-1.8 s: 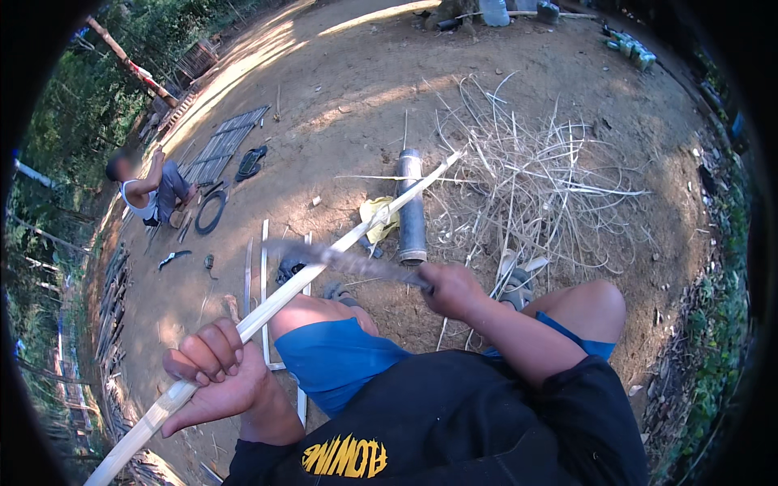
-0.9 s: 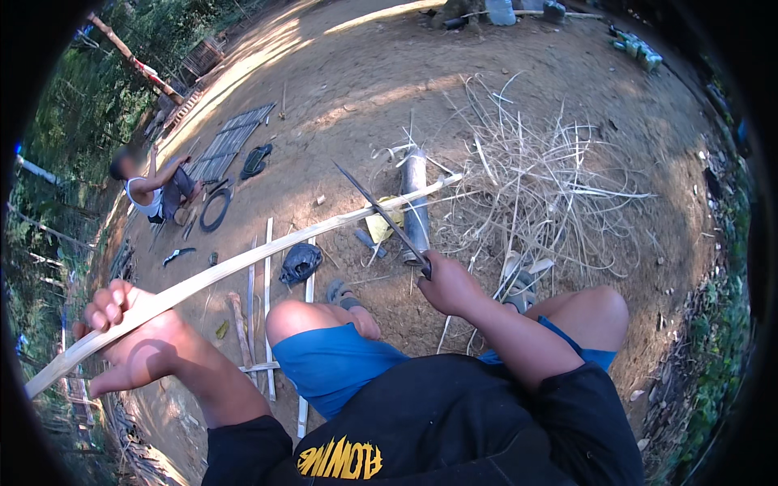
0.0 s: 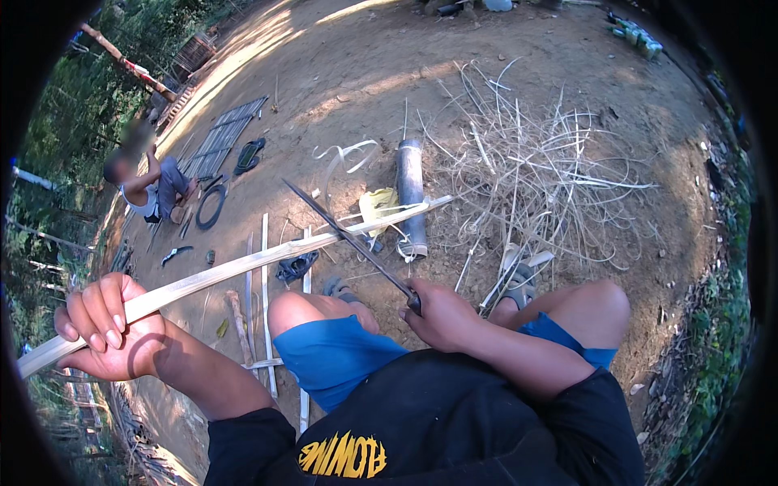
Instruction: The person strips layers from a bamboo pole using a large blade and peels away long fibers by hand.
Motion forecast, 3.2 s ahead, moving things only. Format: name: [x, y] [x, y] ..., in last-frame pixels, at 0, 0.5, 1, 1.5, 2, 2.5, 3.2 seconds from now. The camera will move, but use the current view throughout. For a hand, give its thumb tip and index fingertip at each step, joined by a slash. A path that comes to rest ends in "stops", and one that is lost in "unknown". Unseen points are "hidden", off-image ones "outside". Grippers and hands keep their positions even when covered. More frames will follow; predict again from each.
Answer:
long flat bamboo strip: [225, 270] [261, 304] [254, 330] [262, 312] [267, 297] [267, 280] [264, 248]
machete: [355, 243] [364, 256] [306, 288] [263, 297] [377, 236] [356, 249] [409, 207]
left hand: [59, 371]/[79, 338] [87, 437]/[106, 404] [108, 461]/[116, 430] [128, 454]/[143, 408] [126, 434]/[154, 384] [119, 410]/[146, 367] [105, 357]/[133, 321]
right hand: [406, 313]/[410, 287] [414, 327]/[412, 305] [387, 368]/[376, 342] [379, 360]/[372, 331] [425, 315]/[423, 298] [427, 308]/[423, 295] [449, 257]/[450, 249]

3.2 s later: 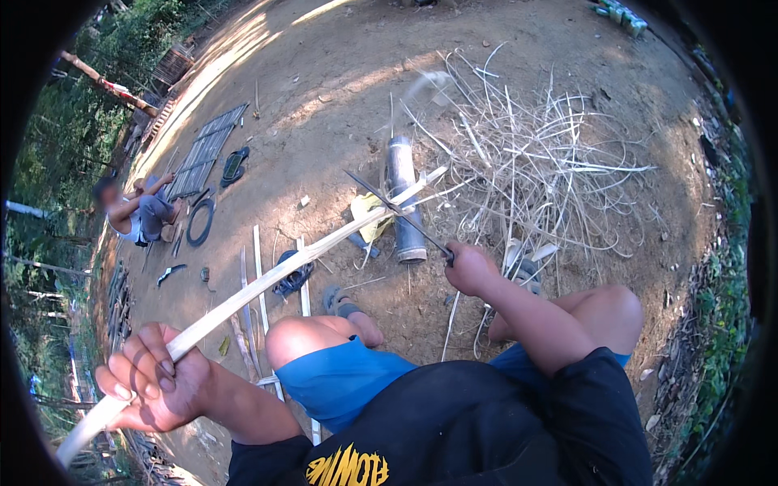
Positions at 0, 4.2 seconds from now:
long flat bamboo strip: [249, 293] [270, 185]
machete: [402, 215] [464, 218]
left hand: [109, 433]/[127, 394] [48, 232]/[71, 215]
right hand: [450, 265]/[450, 256] [455, 250]/[457, 253]

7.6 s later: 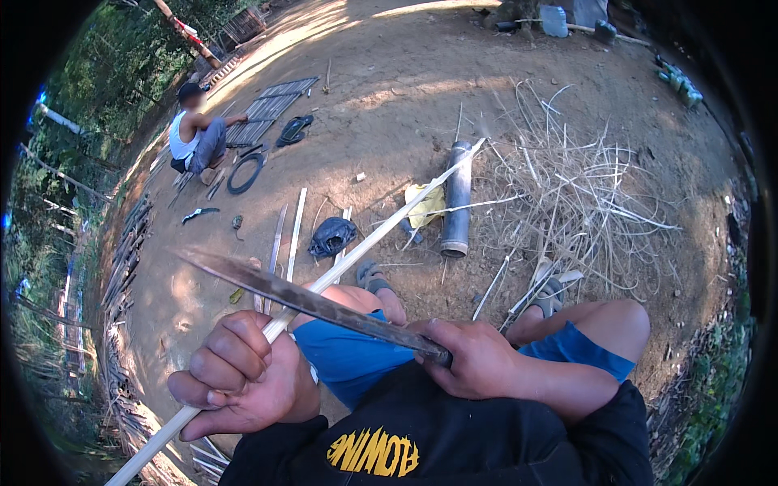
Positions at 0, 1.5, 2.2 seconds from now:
long flat bamboo strip: [298, 304] [266, 265] [232, 265]
machete: [319, 306] [493, 190] [392, 195]
left hand: [188, 441]/[223, 400] [144, 367]/[178, 342] [134, 339]/[158, 305]
right hand: [431, 358]/[417, 331] [506, 230]/[504, 224] [436, 266]/[436, 246]

